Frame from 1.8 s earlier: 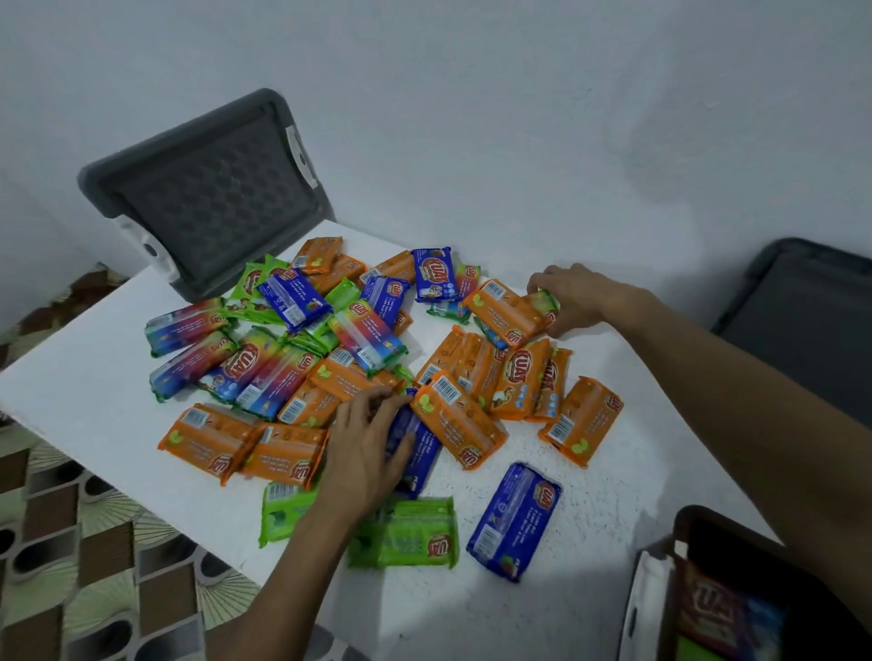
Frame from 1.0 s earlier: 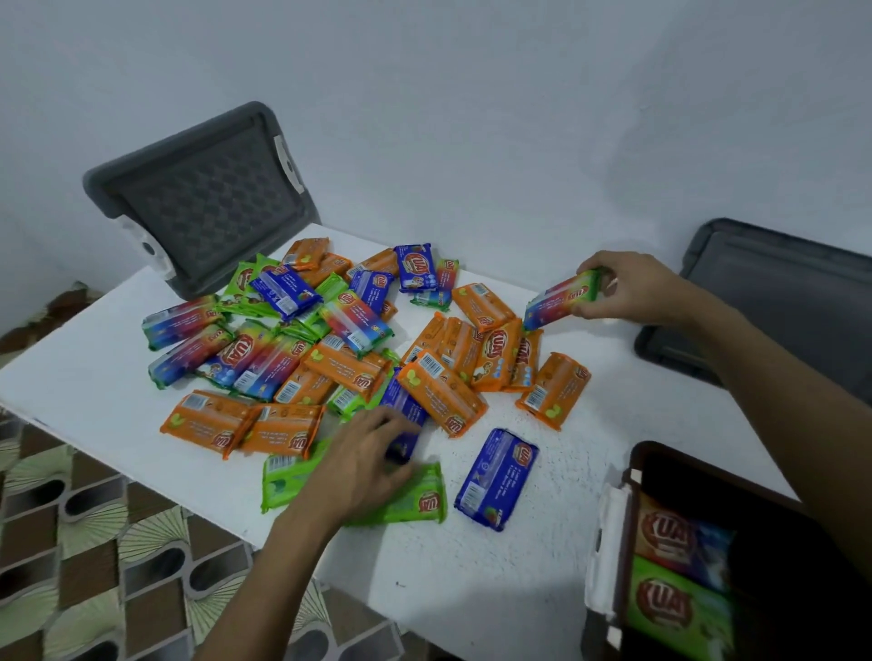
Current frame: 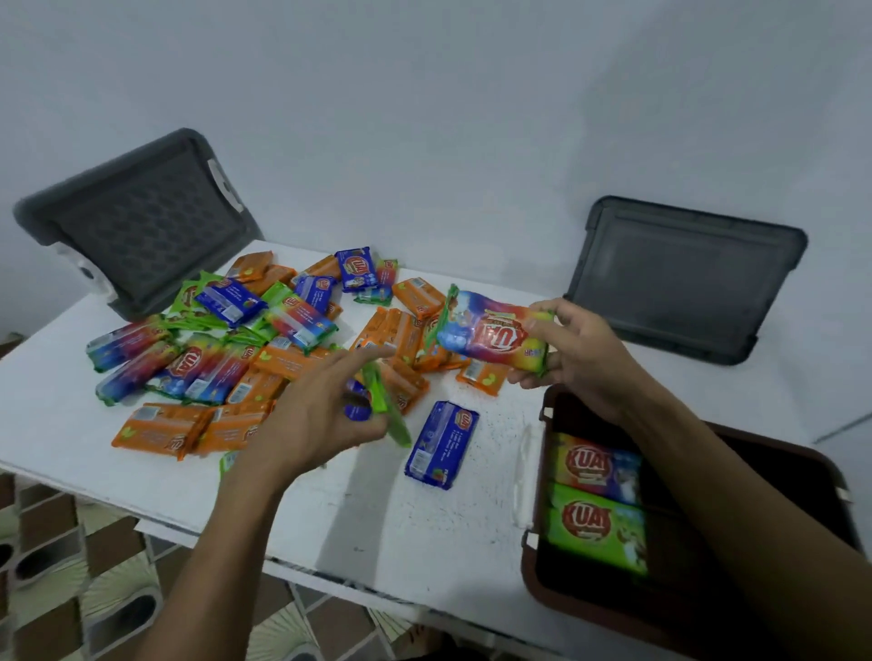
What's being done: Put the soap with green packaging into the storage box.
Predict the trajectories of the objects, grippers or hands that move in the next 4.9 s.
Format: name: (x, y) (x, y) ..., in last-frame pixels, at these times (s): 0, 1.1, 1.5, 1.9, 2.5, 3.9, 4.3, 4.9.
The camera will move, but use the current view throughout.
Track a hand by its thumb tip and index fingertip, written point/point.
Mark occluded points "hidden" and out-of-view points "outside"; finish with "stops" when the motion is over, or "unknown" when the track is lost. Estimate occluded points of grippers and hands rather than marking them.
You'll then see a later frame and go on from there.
rainbow-wrapped soap bar: (493, 331) (627, 456) (599, 463) stops
green-wrapped soap bar: (386, 402) (555, 371) (554, 378) (581, 395) (624, 476) (590, 527) stops
green-wrapped soap bar: (229, 465) (229, 465) (229, 465) (229, 465) (229, 465) (229, 465) (229, 465) (300, 453)
left hand: (395, 420)/(399, 347) (529, 393)/(529, 338) (532, 399)/(535, 343) (563, 413)/(565, 352) (572, 428)/(578, 384) (538, 439)/(546, 392) (417, 449)/(424, 410) (300, 470)/(299, 416)
right hand: (521, 320)/(518, 323) (659, 444)/(656, 432) (621, 467)/(620, 451) (680, 425)/(679, 393) (688, 498)/(677, 463) (645, 450)/(642, 422) (512, 390)/(504, 373) (356, 374)/(349, 356)

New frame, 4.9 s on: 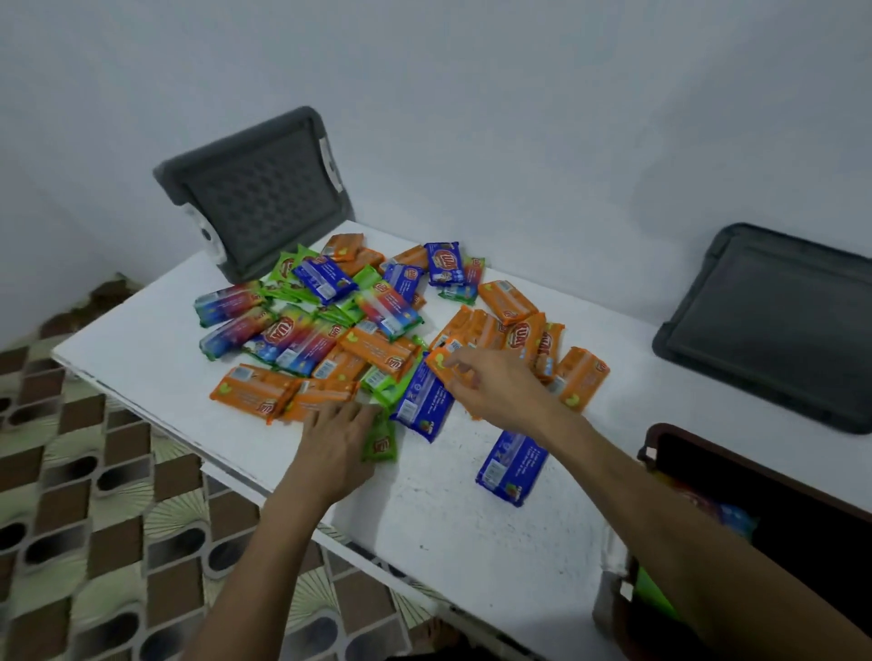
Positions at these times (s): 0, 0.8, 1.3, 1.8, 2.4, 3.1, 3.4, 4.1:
green-wrapped soap bar: (375, 439) (348, 388) (358, 377) (450, 374) (581, 381) (659, 410) (655, 412) (663, 422)
rainbow-wrapped soap bar: (388, 308) (384, 306) (417, 300) (594, 299) (715, 394) (794, 491) (756, 515) (699, 511)
left hand: (375, 456)/(379, 403) (346, 409)/(337, 371) (350, 399)/(343, 376) (433, 387)/(433, 372) (552, 397)/(560, 365) (625, 422)/(642, 382) (621, 426)/(637, 386) (635, 436)/(649, 395)
right hand: (447, 374)/(440, 353) (389, 314)/(401, 296) (435, 293)/(431, 282) (622, 246)/(567, 289) (756, 370)/(739, 370) (818, 475)/(806, 455) (804, 516)/(813, 495) (742, 523)/(732, 491)

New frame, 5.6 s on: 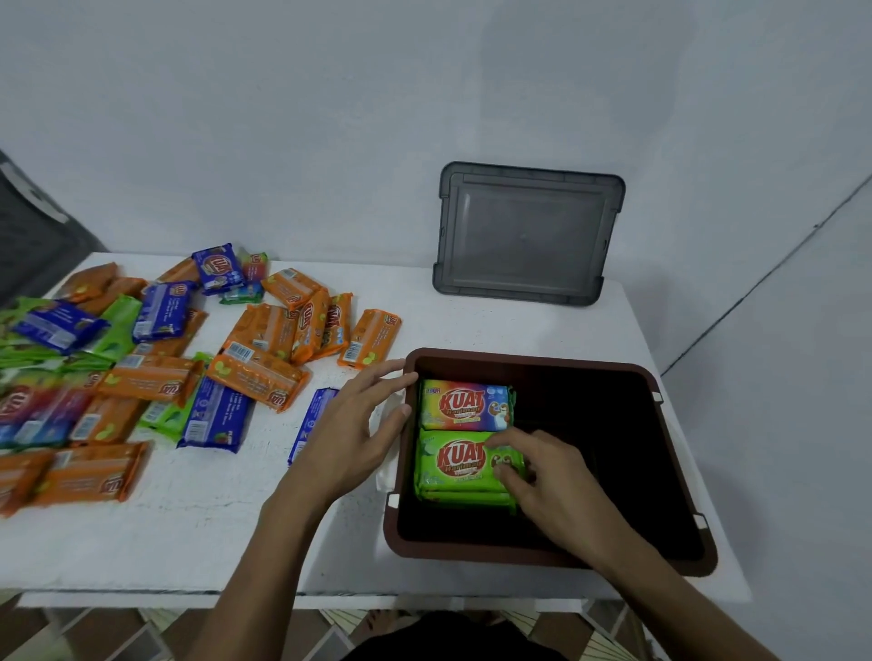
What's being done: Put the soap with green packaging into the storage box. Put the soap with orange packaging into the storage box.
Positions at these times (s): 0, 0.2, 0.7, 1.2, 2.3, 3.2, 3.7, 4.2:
orange-wrapped soap bar: (371, 338) (371, 338) (371, 338) (359, 347) (373, 315) (455, 318) (535, 354) (582, 408)
orange-wrapped soap bar: (258, 375) (258, 375) (258, 375) (266, 370) (245, 367) (334, 320) (388, 314) (404, 323)
left hand: (406, 404)/(417, 372) (406, 405)/(417, 371) (351, 395)/(359, 372) (260, 372)/(251, 351) (250, 358)/(232, 330) (328, 301)/(334, 310) (361, 294)/(404, 328) (361, 295)/(429, 299)
right hand: (496, 460)/(483, 437) (497, 455)/(486, 436) (437, 342)/(436, 340) (354, 353)/(350, 325) (361, 300)/(350, 299) (479, 297)/(470, 287) (562, 353)/(552, 339) (599, 400)/(589, 391)

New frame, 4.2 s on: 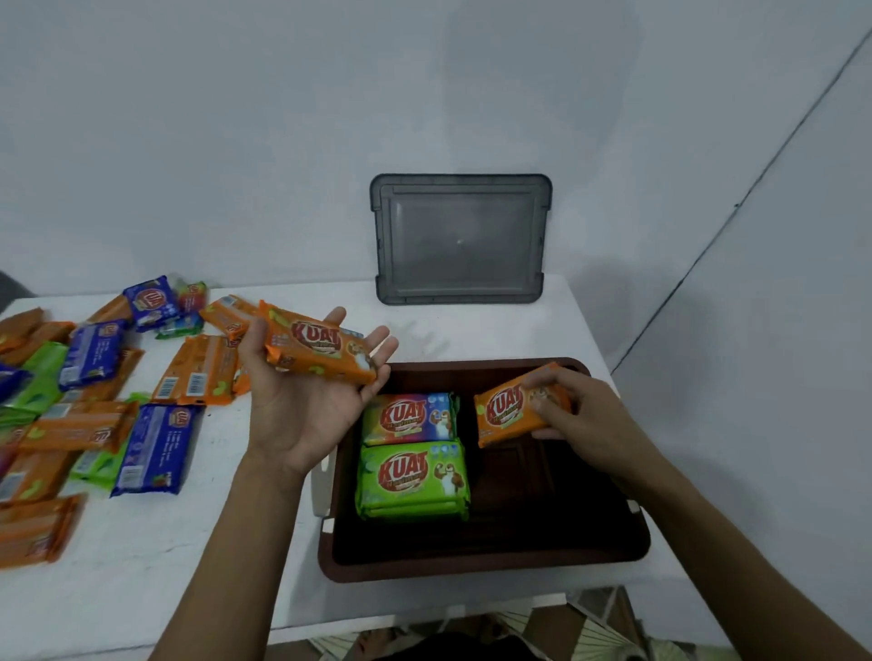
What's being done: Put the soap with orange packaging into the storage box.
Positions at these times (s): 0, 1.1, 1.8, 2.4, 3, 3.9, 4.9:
orange-wrapped soap bar: (520, 406) (500, 439) stops
orange-wrapped soap bar: (316, 345) (399, 361) (495, 402) (509, 468) (505, 487) stops
orange-wrapped soap bar: (245, 365) (245, 365) (245, 365) (245, 365) (245, 365) (245, 365) (249, 345)
left hand: (275, 320)/(353, 316) (386, 361)/(394, 330) (377, 360)/(389, 342) (373, 402)/(379, 374) (376, 411)/(378, 380) (237, 426)/(234, 400) (216, 364)/(203, 351)
right hand: (532, 397)/(522, 390) (503, 377)/(497, 374) (529, 397)/(517, 381) (531, 457)/(519, 442) (516, 481)/(517, 443) (337, 339)/(328, 330) (247, 345)/(262, 345)

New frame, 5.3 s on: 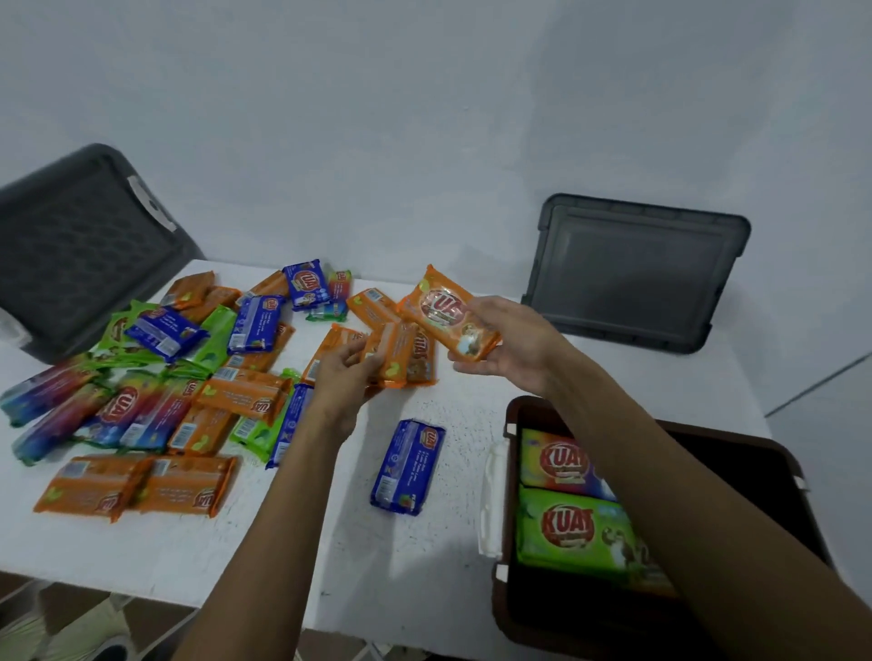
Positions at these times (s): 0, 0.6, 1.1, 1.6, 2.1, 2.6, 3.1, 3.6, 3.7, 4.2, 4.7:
orange-wrapped soap bar: (448, 313) (647, 384) (748, 482) (675, 497) (665, 505) (692, 515) stops
orange-wrapped soap bar: (403, 354) (516, 364) (563, 397) (595, 415) (619, 432) (669, 452) (749, 519) (728, 577) (723, 577) (697, 580) (719, 583)
left hand: (381, 355)/(378, 343) (520, 348)/(510, 345) (574, 396)/(544, 356) (597, 406)/(566, 347) (605, 430)/(582, 350) (635, 478)/(618, 412) (616, 480)/(598, 419) (572, 459)/(569, 437) (569, 458)/(566, 437) (567, 476)/(557, 445) (529, 459)/(531, 438)
right hand: (466, 306)/(457, 313) (684, 366)/(668, 365) (768, 473)/(754, 450) (692, 488)/(682, 470) (691, 501)/(681, 492) (692, 461)/(681, 428) (761, 512)/(746, 481) (724, 557)/(715, 538) (720, 558)/(712, 540) (695, 561)/(688, 534) (718, 485)/(705, 482)

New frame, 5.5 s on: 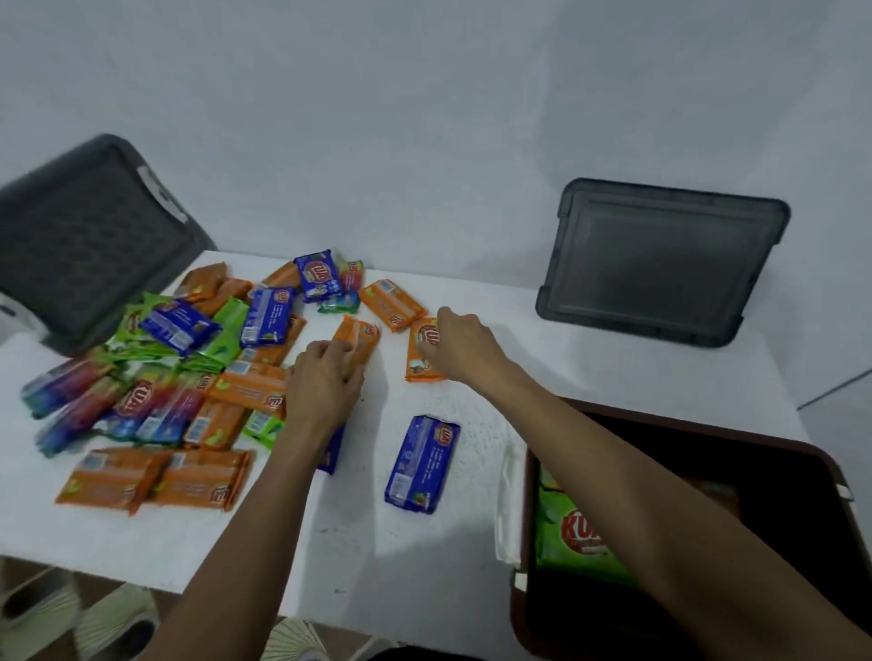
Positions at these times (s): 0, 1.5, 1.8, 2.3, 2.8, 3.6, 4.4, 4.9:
orange-wrapped soap bar: (426, 349) (721, 411) (791, 482) (707, 506) (698, 507) (781, 554) stops
orange-wrapped soap bar: (353, 343) (534, 349) (571, 369) (589, 401) (617, 418) (747, 500) (716, 585) (708, 582)
left hand: (362, 362)/(346, 346) (522, 362)/(502, 309) (565, 375)/(546, 333) (605, 414)/(549, 337) (601, 396)/(562, 386) (605, 417)/(602, 418) (572, 451)/(562, 430) (569, 450)/(563, 433)
right hand: (420, 340)/(441, 329) (755, 412)/(741, 375) (821, 479)/(803, 444) (732, 498)/(718, 485) (718, 507)/(714, 484) (790, 491)/(778, 462) (735, 567)/(725, 546) (710, 565)/(717, 538)

